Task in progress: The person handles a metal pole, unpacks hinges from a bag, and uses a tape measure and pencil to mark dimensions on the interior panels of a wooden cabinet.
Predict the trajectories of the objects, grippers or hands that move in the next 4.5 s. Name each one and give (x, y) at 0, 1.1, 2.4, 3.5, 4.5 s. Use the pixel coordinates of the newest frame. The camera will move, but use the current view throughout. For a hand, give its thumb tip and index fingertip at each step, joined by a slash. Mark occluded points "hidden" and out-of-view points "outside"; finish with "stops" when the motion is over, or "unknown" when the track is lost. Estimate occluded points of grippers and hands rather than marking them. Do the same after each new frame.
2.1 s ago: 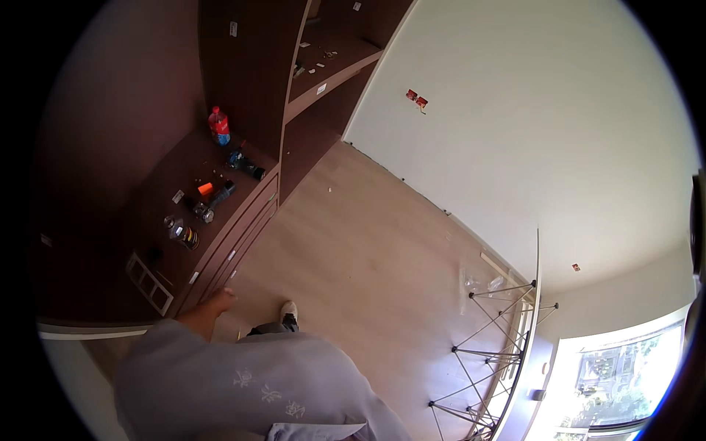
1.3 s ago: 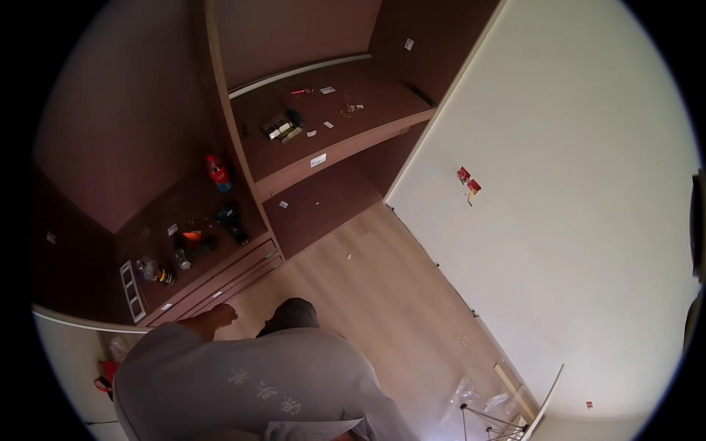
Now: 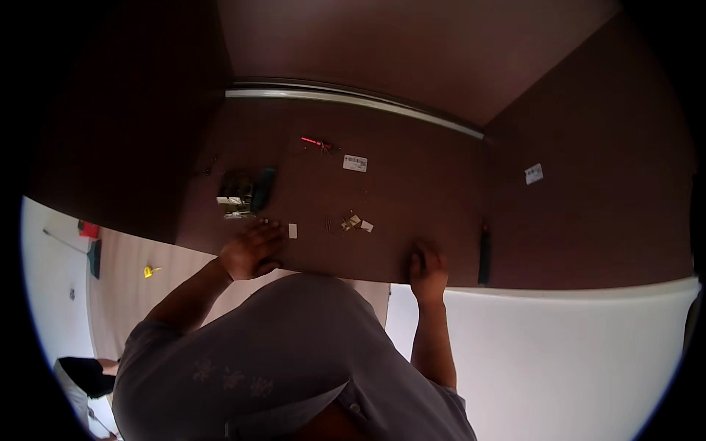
long metal pole: (359, 101) (381, 123) (172, 358) (235, 295) (161, 357)
left hand: (276, 266)/(284, 242) (275, 255)/(278, 234) (82, 363)/(76, 358) (187, 422)/(185, 423) (95, 371)/(94, 347)
right hand: (418, 258)/(420, 248) (409, 131)/(416, 123) (320, 384)/(316, 373) (299, 389)/(295, 366) (283, 387)/(294, 382)

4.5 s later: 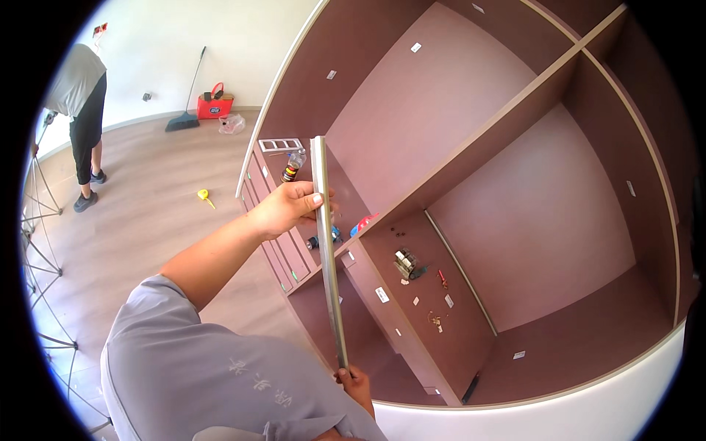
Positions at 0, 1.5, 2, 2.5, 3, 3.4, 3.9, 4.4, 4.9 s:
long metal pole: (330, 265) (325, 277) (325, 280) (325, 281) (332, 277) (464, 292) (390, 294) (337, 274) (303, 264)
clear plastic film strip: hidden hidden hidden hidden hidden (334, 297) (268, 219) (235, 314) (235, 314)
left hand: (322, 194)/(333, 194) (305, 201)/(308, 206) (304, 203)/(307, 206) (304, 205)/(307, 207) (317, 222)/(328, 222) (300, 285)/(307, 287) (267, 216)/(270, 218) (318, 238)/(327, 228) (281, 145)/(296, 157)
right hand: (339, 369)/(337, 375) (337, 378)/(337, 373) (339, 376)/(340, 370) (339, 377)/(340, 372) (337, 379)/(341, 378) (379, 362)/(372, 346) (372, 361)/(363, 344) (347, 368)/(334, 363) (329, 372)/(335, 373)

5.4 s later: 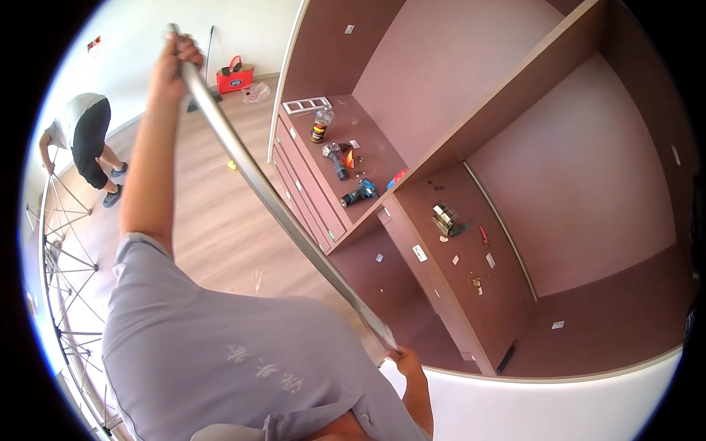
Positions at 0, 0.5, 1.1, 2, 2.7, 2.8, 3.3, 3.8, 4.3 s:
long metal pole: (276, 204) (150, 117) (249, 188) (489, 295) (497, 259) stops
long metal pole: (506, 229) (506, 229) (506, 229) (506, 229) (506, 229) (506, 229) (503, 234) (525, 242) (484, 271)
left hand: (172, 33)/(185, 40) (176, 38)/(176, 45) (145, 67)/(165, 68) (262, 262)/(258, 266) (295, 296)/(294, 293) (291, 307)/(289, 305) (295, 307)/(293, 303) (271, 323)/(270, 321) (267, 287)/(268, 288)
right hand: (387, 351)/(393, 354) (369, 352)/(371, 351) (330, 280)/(350, 249) (469, 346)/(478, 339) (501, 284)/(506, 279) (508, 273)/(514, 268) (509, 262)/(516, 259) (529, 263)/(536, 259) (441, 343)/(441, 344)

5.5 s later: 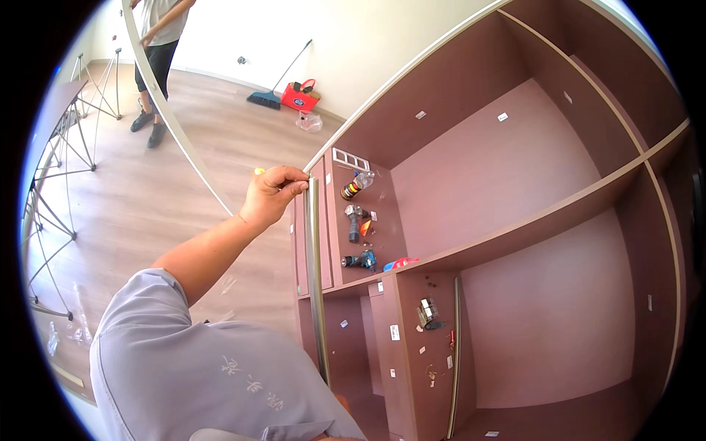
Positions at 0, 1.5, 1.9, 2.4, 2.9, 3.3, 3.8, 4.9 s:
long metal pole: (316, 287) (299, 278) (300, 283) (298, 288) (298, 286) (403, 287) (324, 268) (451, 331)
clear plastic film strip: hidden hidden hidden hidden hidden (440, 186) (321, 188) (255, 328)
left hand: (303, 187)/(303, 181) (289, 181)/(300, 187) (281, 187)/(291, 191) (279, 195)/(285, 200) (279, 201)/(282, 207) (300, 283)/(302, 280) (310, 204)/(312, 200) (173, 288)/(173, 287)
right hand: (320, 390)/(318, 389) (315, 376)/(315, 373) (315, 378)/(320, 371) (319, 380)/(329, 373) (314, 389)/(315, 387) (340, 374)/(327, 373) (315, 379)/(319, 381) (367, 346)/(369, 345)

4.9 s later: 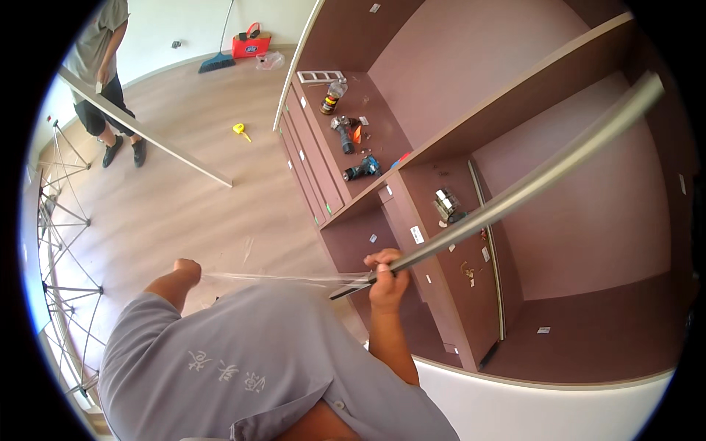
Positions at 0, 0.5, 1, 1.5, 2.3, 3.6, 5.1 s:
long metal pole: (469, 225) (505, 310) (488, 301) (486, 268) (482, 249) stops
clear bag of metal brackets: (447, 204) (447, 204) (447, 204) (447, 204) (447, 204) (434, 191) (475, 255)
clear plastic film strip: (281, 278) (168, 278) (193, 277) hidden hidden hidden hidden
left hand: (192, 277)/(192, 276) (133, 299)/(131, 297) (216, 295)/(214, 295) (203, 273)/(202, 271) (262, 279)/(260, 278) (428, 199)/(429, 195) (471, 246)/(473, 245)
right hand: (381, 263)/(383, 261) (476, 295)/(477, 296) (460, 328)/(463, 329) (485, 291)/(495, 285) (492, 267)/(500, 262) (482, 264)/(486, 261) (493, 237)/(488, 240)

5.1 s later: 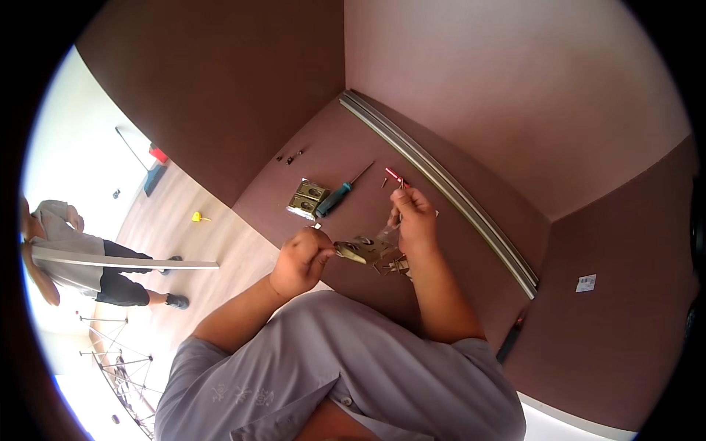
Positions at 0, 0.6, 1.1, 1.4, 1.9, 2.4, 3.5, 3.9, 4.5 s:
clear bag of metal brackets: (360, 251) (341, 230) (340, 242) (342, 242) (361, 236) (350, 244) (338, 236) stops
clear bag of metal brackets: (308, 200) (308, 200) (308, 200) (308, 200) (308, 200) (308, 200) (296, 201) (307, 186) (191, 353)
left hand: (333, 250)/(330, 250) (314, 223)/(317, 228) (326, 237)/(325, 239) (321, 215)/(325, 228) (334, 240)/(332, 245) (327, 244)/(329, 242) (259, 293)/(263, 301) (263, 349)/(263, 350) (206, 357)/(209, 353)
right hand: (394, 192)/(393, 201) (368, 225)/(359, 219) (341, 243)/(341, 217) (341, 245)/(338, 224) (373, 240)/(370, 216) (368, 237)/(363, 217) (310, 211)/(307, 180) (334, 179)/(322, 166) (210, 330)/(212, 323)

